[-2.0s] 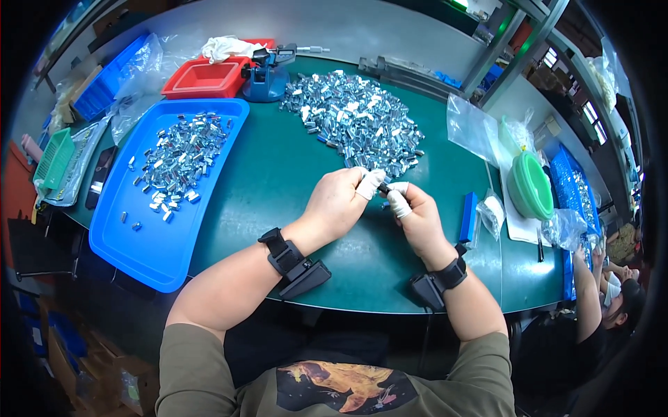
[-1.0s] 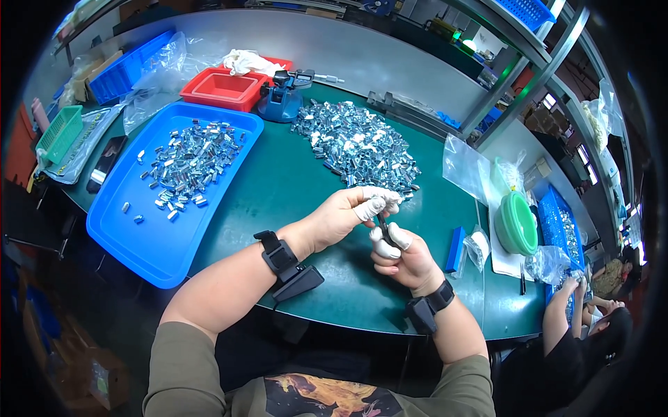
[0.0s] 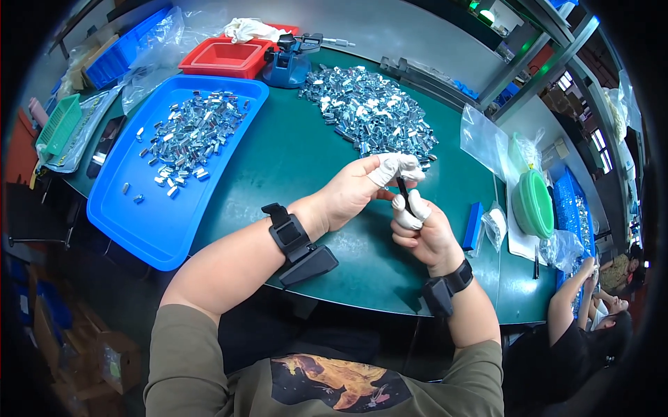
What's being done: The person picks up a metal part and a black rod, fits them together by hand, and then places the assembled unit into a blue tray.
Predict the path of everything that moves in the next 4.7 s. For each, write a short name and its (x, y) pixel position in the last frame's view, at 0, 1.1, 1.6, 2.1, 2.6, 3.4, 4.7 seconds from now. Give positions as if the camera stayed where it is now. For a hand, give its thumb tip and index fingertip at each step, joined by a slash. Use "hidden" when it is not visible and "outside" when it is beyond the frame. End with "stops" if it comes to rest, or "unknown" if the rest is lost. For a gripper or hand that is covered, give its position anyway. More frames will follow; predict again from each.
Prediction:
black rod with threaded tip: (404, 194) (400, 205) (397, 192) (410, 167) (406, 170) (405, 171) (417, 168)
small silver metal sleeve: (398, 172) (398, 178) (398, 172) (388, 146) (375, 138) (372, 142) hidden
left hand: (398, 159)/(415, 171) (395, 162)/(412, 173) (396, 171)/(410, 176) (381, 148)/(390, 144) (366, 138)/(381, 140) (373, 138)/(387, 139) (391, 201)/(395, 186)
right hand: (415, 192)/(400, 208) (411, 199)/(394, 217) (398, 199)/(384, 211) (407, 185)/(400, 179) (408, 186)/(403, 180) (406, 186)/(403, 177) (414, 175)/(408, 169)

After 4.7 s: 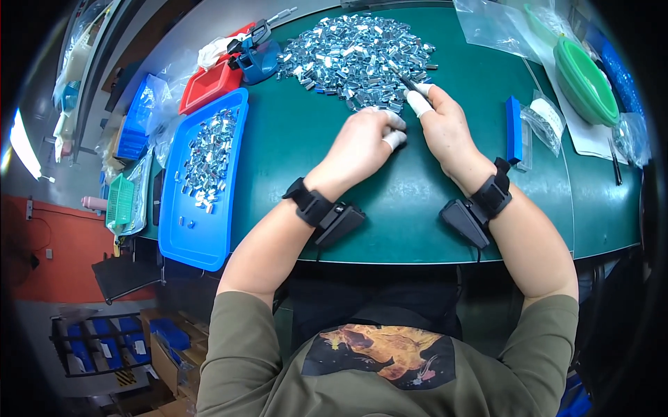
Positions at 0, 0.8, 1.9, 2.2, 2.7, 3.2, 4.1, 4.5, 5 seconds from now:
black rod with threaded tip: (412, 87) (397, 101) (392, 100) (396, 101) (396, 103) (398, 105) (400, 113) (389, 113) (391, 106)
small silver metal sleeve: hidden (362, 91) (357, 90) (362, 89) (370, 93) (375, 96) (376, 103) (369, 103) (371, 97)
left hand: (400, 135)/(400, 117) (358, 87)/(369, 81) (365, 95)/(373, 75) (365, 95)/(371, 74) (369, 99)/(376, 79) (373, 96)/(377, 81) (372, 100)/(373, 75) (369, 101)/(369, 78) (366, 96)/(368, 74)
right hand: (410, 96)/(406, 92) (401, 112)/(400, 102) (404, 107)/(402, 107) (406, 104)/(402, 106) (408, 103)/(405, 109) (407, 106)/(406, 109) (404, 106)/(405, 118) (403, 111)/(404, 122) (401, 105)/(399, 115)

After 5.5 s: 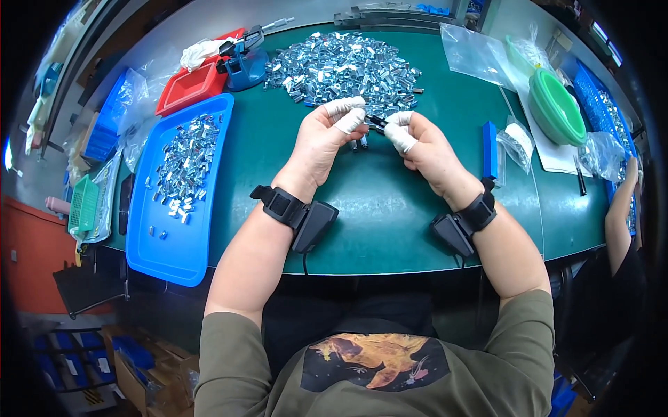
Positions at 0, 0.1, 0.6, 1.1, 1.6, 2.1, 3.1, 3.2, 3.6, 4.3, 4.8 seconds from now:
small silver metal sleeve: (361, 116) (364, 112) (360, 110) (360, 110) (361, 110) (360, 110) (363, 117) (363, 117) (361, 113) (369, 125) (385, 132)
left hand: (362, 115)/(363, 102) (363, 115)/(364, 100) (359, 114)/(357, 94) (359, 113)/(357, 93) (360, 115)/(360, 98) (360, 114)/(360, 99) (362, 116)/(363, 105) (364, 116)/(364, 107) (359, 103)/(368, 118) (367, 108)/(373, 136) (398, 136)/(379, 141)
right hand: (394, 118)/(388, 131) (393, 123)/(389, 137) (395, 124)/(393, 140) (394, 120)/(391, 140) (392, 123)/(389, 138) (390, 126)/(388, 138) (388, 130)/(386, 138) (392, 129)/(389, 139) (392, 128)/(391, 127) (397, 128)/(393, 147) (400, 132)/(388, 143)

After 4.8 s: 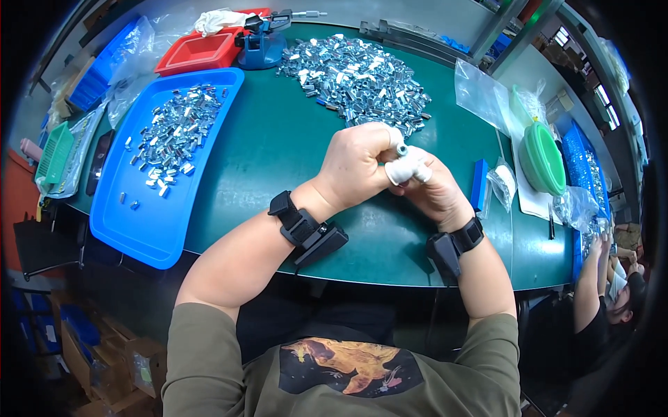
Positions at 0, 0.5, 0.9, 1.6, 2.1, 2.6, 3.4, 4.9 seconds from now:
black rod with threaded tip: (395, 148) (396, 147) (396, 146) (396, 146) (398, 139) (393, 141) (394, 149) (419, 118)
small silver metal sleeve: (402, 149) (405, 152) (387, 135) (379, 134) (385, 122) (387, 121) (390, 126) (364, 102)
left hand: (413, 156)/(393, 156) (413, 165)/(392, 158) (399, 130)/(382, 146) (380, 121)/(368, 151) (378, 111)/(391, 117) (388, 119)/(403, 123) (396, 124)/(412, 129) (356, 95)/(378, 96)
right hand: (413, 153)/(397, 160) (414, 161)/(396, 160) (402, 153)/(394, 148) (409, 146)/(403, 169) (413, 138)/(400, 158) (401, 150)/(388, 164) (404, 154)/(390, 173) (417, 138)/(411, 132)

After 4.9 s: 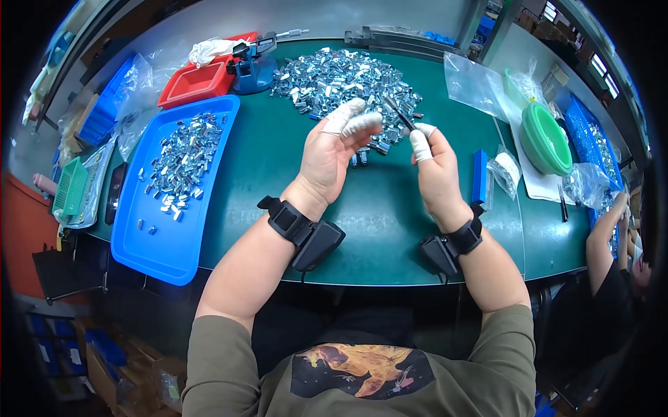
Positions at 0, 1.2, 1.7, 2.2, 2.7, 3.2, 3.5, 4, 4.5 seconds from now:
black rod with threaded tip: (405, 119) (393, 134) (386, 137) (384, 144) (384, 145) (393, 147) (391, 150) (389, 149) (381, 149)
small silver metal sleeve: hidden hidden (348, 145) (356, 133) (356, 133) (367, 136) (368, 138) (365, 136) (360, 139)
left hand: (339, 107)/(362, 104) (192, 122)/(187, 118) (349, 155)/(346, 143) (352, 136)/(356, 128) (361, 141)/(359, 121) (369, 143)/(370, 123) (370, 143)/(370, 128) (367, 141)/(367, 124) (362, 145)/(362, 126)
right hand: (406, 139)/(400, 134) (392, 139)/(390, 136) (389, 143)/(387, 141) (388, 152)/(385, 144) (392, 151)/(389, 151) (404, 144)/(397, 152) (399, 148)/(392, 154) (399, 144)/(391, 156) (396, 148)/(389, 160)

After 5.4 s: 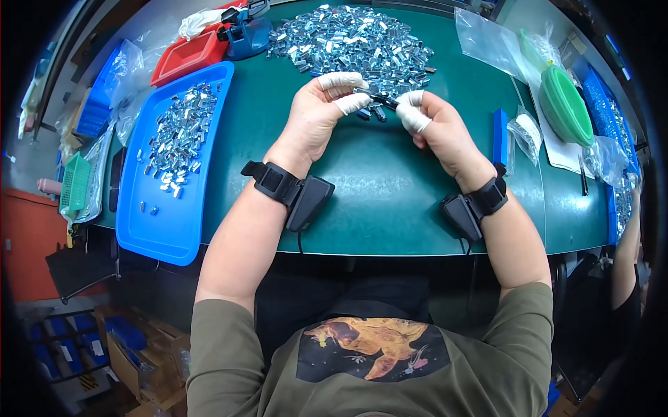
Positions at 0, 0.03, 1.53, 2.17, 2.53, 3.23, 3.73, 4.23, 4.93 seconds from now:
black rod with threaded tip: (388, 102) (389, 103) (390, 103) (391, 106) (395, 109) hidden hidden (386, 106) (366, 109)
small silver metal sleeve: (363, 93) (364, 92) (366, 91) (369, 92) (374, 97) (394, 106) (390, 98) (370, 101) hidden
left hand: (366, 100)/(364, 81) (366, 100)/(364, 82) (366, 99)/(362, 81) (367, 95)/(362, 79) (372, 100)/(365, 84) (404, 118)/(396, 88) (400, 111)/(391, 85) (367, 88)/(372, 117) (349, 85)/(350, 120)
right hand: (410, 97)/(400, 115) (410, 98)/(401, 116) (408, 104)/(406, 121) (404, 107)/(398, 120) (410, 108)/(402, 121) (408, 112)/(397, 115) (406, 111)/(394, 117) (395, 115)/(395, 111) (382, 116)/(386, 115)

